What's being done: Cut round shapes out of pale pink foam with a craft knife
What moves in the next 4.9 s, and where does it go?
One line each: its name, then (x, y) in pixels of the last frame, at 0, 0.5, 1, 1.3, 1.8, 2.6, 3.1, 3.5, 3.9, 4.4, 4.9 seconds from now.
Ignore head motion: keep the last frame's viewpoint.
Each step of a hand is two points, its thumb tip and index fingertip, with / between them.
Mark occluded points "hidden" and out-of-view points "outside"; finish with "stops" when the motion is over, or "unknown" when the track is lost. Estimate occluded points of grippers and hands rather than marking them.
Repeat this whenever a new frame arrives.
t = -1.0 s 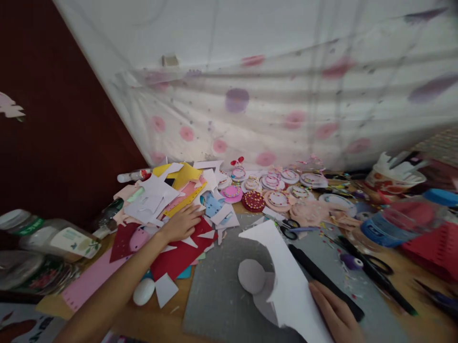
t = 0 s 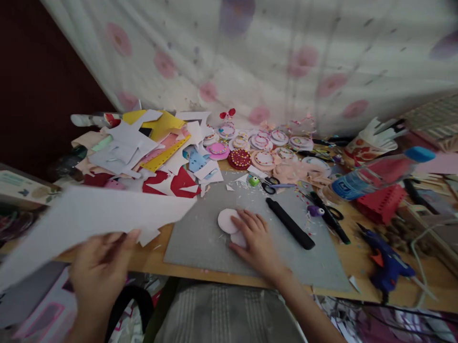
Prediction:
pale pink foam sheet with curved cutouts: (89, 215) (232, 241) (231, 240) (233, 250) (233, 254) (236, 249) (240, 246) (239, 247) (238, 231) (234, 225) (234, 224)
larger pale foam circle: (241, 238) (274, 228) (309, 242) (242, 235) (229, 233) (229, 232) (235, 230) (234, 231) (230, 228) stops
smaller pale foam circle: (228, 220) (259, 219) (267, 218) stops
black marker with green end: (331, 218) (331, 218) (331, 218) (331, 218) (331, 218) (331, 218) (331, 218) (331, 218) (331, 218) (327, 211) (320, 215)
left hand: (140, 231)/(135, 231) (213, 250)/(230, 245) (211, 242)/(210, 223) (212, 245)/(211, 226) (213, 245)/(212, 231) (210, 241)/(220, 233) (215, 238)/(224, 231) (213, 239)/(220, 220) (255, 272)/(250, 237) (246, 279)/(248, 241) (251, 276)/(247, 243)
right hand: (234, 243)/(234, 218) (266, 236)/(275, 212) (300, 247)/(312, 218) (247, 249)/(248, 219) (229, 248)/(228, 224) (304, 227)/(308, 218) (308, 224)/(311, 217) (304, 225)/(309, 217) (311, 226)/(313, 219) (325, 219)/(331, 213) (322, 221)/(315, 218)

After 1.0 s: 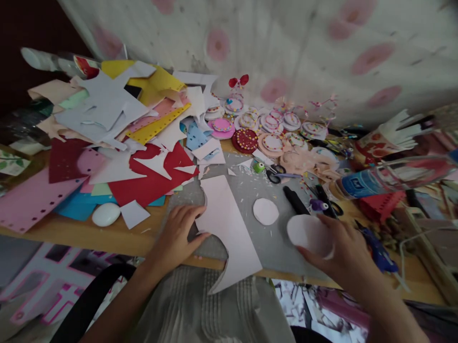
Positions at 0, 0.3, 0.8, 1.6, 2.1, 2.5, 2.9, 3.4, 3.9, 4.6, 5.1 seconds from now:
pale pink foam sheet with curved cutouts: (229, 229) (230, 240) (230, 244) (233, 239) (238, 236) (238, 237) (236, 219) (232, 212) (233, 212) (235, 229) (235, 229)
larger pale foam circle: (308, 235) (241, 225) (227, 220) (227, 220) (234, 219) (233, 219) (227, 215) (225, 212) (227, 212) (229, 221) (229, 221)
black marker with green end: (326, 203) (326, 203) (326, 203) (326, 203) (326, 203) (326, 203) (326, 203) (330, 206) (331, 212) (269, 258) (305, 258)
left hand: (206, 229)/(206, 209) (207, 232)/(207, 213) (208, 233)/(208, 218) (205, 229)/(218, 221) (211, 226)/(222, 219) (209, 227)/(219, 207) (251, 261)/(249, 227) (240, 267)/(246, 231) (246, 265)/(245, 232) (234, 254)/(226, 259) (248, 266)/(231, 275)
right hand: (300, 241)/(317, 213) (246, 241)/(251, 210) (226, 237)/(227, 211) (305, 220)/(310, 212) (309, 218)/(312, 210) (305, 218)/(310, 211) (312, 220)/(314, 213) (326, 213)/(332, 208) (332, 219)/(322, 214) (272, 263)/(257, 254) (272, 243)/(265, 250)

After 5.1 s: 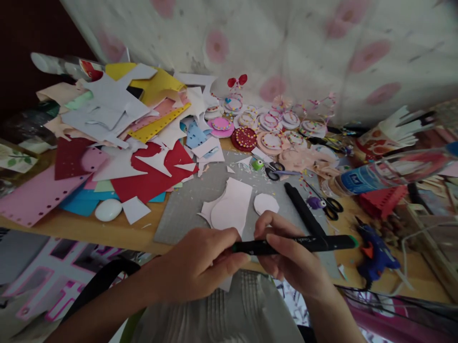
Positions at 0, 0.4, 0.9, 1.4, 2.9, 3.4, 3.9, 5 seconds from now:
pale pink foam sheet with curved cutouts: (232, 221) (232, 221) (232, 221) (232, 221) (231, 227) (232, 212) (236, 213) (236, 209)
black marker with green end: (297, 245) (303, 255) (306, 258) (292, 252) hidden (284, 185) (289, 181) (290, 181)
black marker cap: (229, 249) (229, 252) (227, 253) (227, 255) (220, 245) (239, 257) (231, 251) (240, 251)
left hand: (243, 256)/(227, 265) (244, 260)/(229, 269) (243, 257)/(227, 269) (228, 264)/(236, 277) (231, 245)/(226, 250) (245, 257)/(245, 240) (234, 246)/(243, 232) (242, 246)/(247, 228)
right hand: (266, 232)/(260, 240) (268, 236)/(265, 246) (264, 237)/(267, 249) (242, 240)/(248, 254) unknown

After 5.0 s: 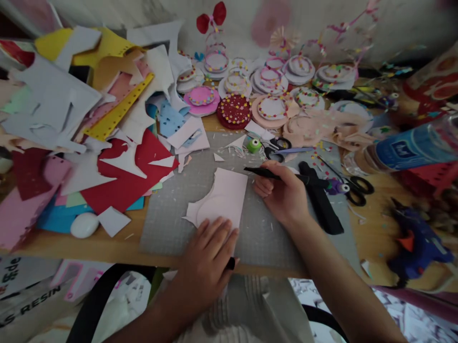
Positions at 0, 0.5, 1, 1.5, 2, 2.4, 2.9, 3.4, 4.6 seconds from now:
pale pink foam sheet with curved cutouts: (223, 213) (211, 220) (207, 231) (207, 231) (212, 222) (215, 220) (216, 221) (209, 240) (211, 227)
larger pale foam circle: (216, 212) (213, 215) (216, 217) (217, 220) (217, 213) (216, 213) (215, 215) (215, 226) (214, 219)
black marker with green end: (290, 178) (263, 171) (194, 181) (194, 183) (218, 163) (256, 174) (299, 198) (198, 193) (246, 161)
left hand: (233, 257)/(239, 233) (247, 250)/(241, 231) (248, 257)/(241, 235) (245, 256)/(243, 239) (244, 255)/(243, 239) (242, 249)/(241, 238) (237, 253)/(237, 230) (243, 260)/(239, 235) (240, 256)/(238, 231)
right hand: (267, 165)/(268, 170) (235, 169)/(246, 180) (177, 195)/(190, 198) (181, 201)/(191, 202) (205, 177)/(212, 182) (232, 180)/(242, 189) (258, 188)/(265, 200) (169, 211)/(185, 215) (207, 168)/(219, 181)

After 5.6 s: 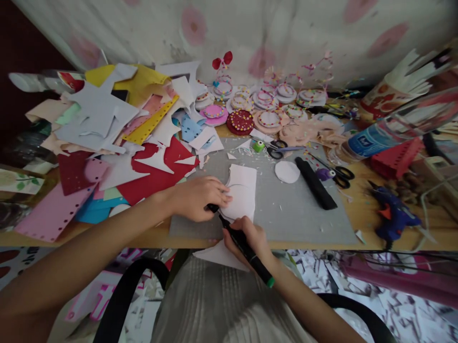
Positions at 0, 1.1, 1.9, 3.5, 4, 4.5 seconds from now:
pale pink foam sheet with curved cutouts: (239, 208) (239, 208) (239, 222) (236, 229) (231, 224) (231, 224)
larger pale foam circle: (237, 201) (237, 201) (237, 200) (224, 206) (174, 200) (174, 198)
black marker with green end: (245, 249) (251, 247) (288, 222) (302, 197) (268, 177) (265, 181)
black marker cap: (212, 207) (211, 209) (210, 209) (216, 206) (157, 201) (158, 199)
left hand: (212, 210)/(228, 212) (212, 211)/(229, 212) (212, 211)/(229, 212) (226, 224)/(216, 206) (175, 207)/(170, 202) (173, 205)/(170, 197)
right hand: (227, 232)/(232, 231) (232, 231)/(237, 232) (262, 221)/(267, 221) (275, 186)/(275, 186) (242, 177)/(255, 183) (238, 180)/(250, 185)

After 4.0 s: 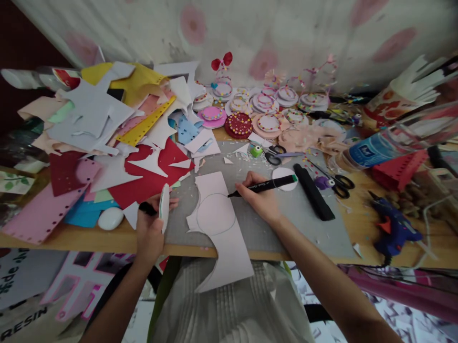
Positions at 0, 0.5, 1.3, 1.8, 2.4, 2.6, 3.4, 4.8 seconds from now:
larger pale foam circle: (165, 207) (165, 205) (186, 212) (190, 210) (220, 213) stops
black marker with green end: (264, 186) (260, 190) (264, 189) (263, 191) (277, 183) (291, 194) (304, 242) (294, 229)
black marker cap: (147, 208) (148, 206) (171, 209) (175, 210) (208, 211) (219, 211) (258, 253) (250, 263)
left hand: (165, 215)/(162, 208) (163, 213)/(162, 203) (170, 223)/(186, 206) (190, 216)/(186, 215) (223, 232)/(209, 212) (225, 216)/(223, 212) (274, 266)/(251, 248) (251, 265)/(255, 269)
right hand: (237, 185)/(250, 192) (233, 188)/(245, 193) (237, 191)/(248, 194) (237, 197)/(248, 199) (253, 180)/(259, 181) (280, 183)/(266, 188) (284, 231)/(283, 249) (269, 211)/(270, 233)

